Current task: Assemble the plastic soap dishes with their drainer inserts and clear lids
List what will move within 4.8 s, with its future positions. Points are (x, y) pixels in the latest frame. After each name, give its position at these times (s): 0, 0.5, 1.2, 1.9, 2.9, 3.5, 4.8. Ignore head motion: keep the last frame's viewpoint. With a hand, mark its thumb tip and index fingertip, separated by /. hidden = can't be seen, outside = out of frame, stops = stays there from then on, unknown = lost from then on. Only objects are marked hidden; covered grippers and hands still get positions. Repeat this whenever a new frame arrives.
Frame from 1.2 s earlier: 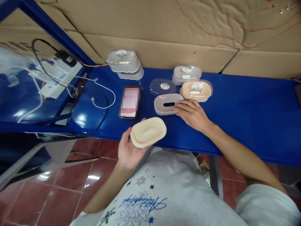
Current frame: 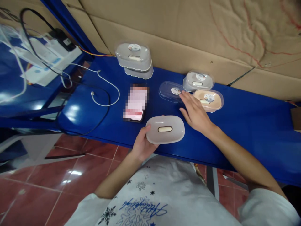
cream soap dish base: (165, 131) (168, 134) (167, 134) (167, 133) (173, 94) stops
grey drainer insert: (165, 129) (168, 134) (167, 132) (167, 131) (173, 92) stops
clear lid with sticker: (172, 92) (173, 105) (167, 129) (167, 129) (173, 89) stops
peach drainer insert: (208, 101) (208, 101) (208, 101) (208, 101) (205, 102) (195, 117) (196, 129)
cream soap dish base: (207, 103) (207, 103) (207, 103) (207, 103) (205, 104) (197, 120) (186, 139)
left hand: (152, 123)/(161, 114) (156, 126)/(169, 121) (152, 121)/(170, 123) (150, 121)/(165, 123) (162, 126)/(171, 125) (183, 143)/(188, 130) (182, 149)/(181, 122)
right hand: (181, 111)/(177, 96) (174, 117)/(172, 104) (175, 145)/(169, 133) (173, 145)/(167, 134) (202, 116)/(207, 93) (206, 115)/(209, 92) (197, 143)/(191, 128)

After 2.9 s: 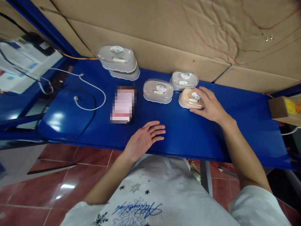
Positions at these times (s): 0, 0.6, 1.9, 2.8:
peach drainer insert: (191, 99) (183, 115) (182, 126) (190, 118)
cream soap dish base: (191, 102) (183, 117) (174, 136) (166, 141)
left hand: (150, 126)/(159, 124) (172, 140)/(175, 127) (172, 147)/(169, 121) (160, 143)/(164, 123)
right hand: (189, 114)/(193, 91) (193, 112)/(194, 90) (185, 139)/(178, 125) (168, 163)/(165, 136)

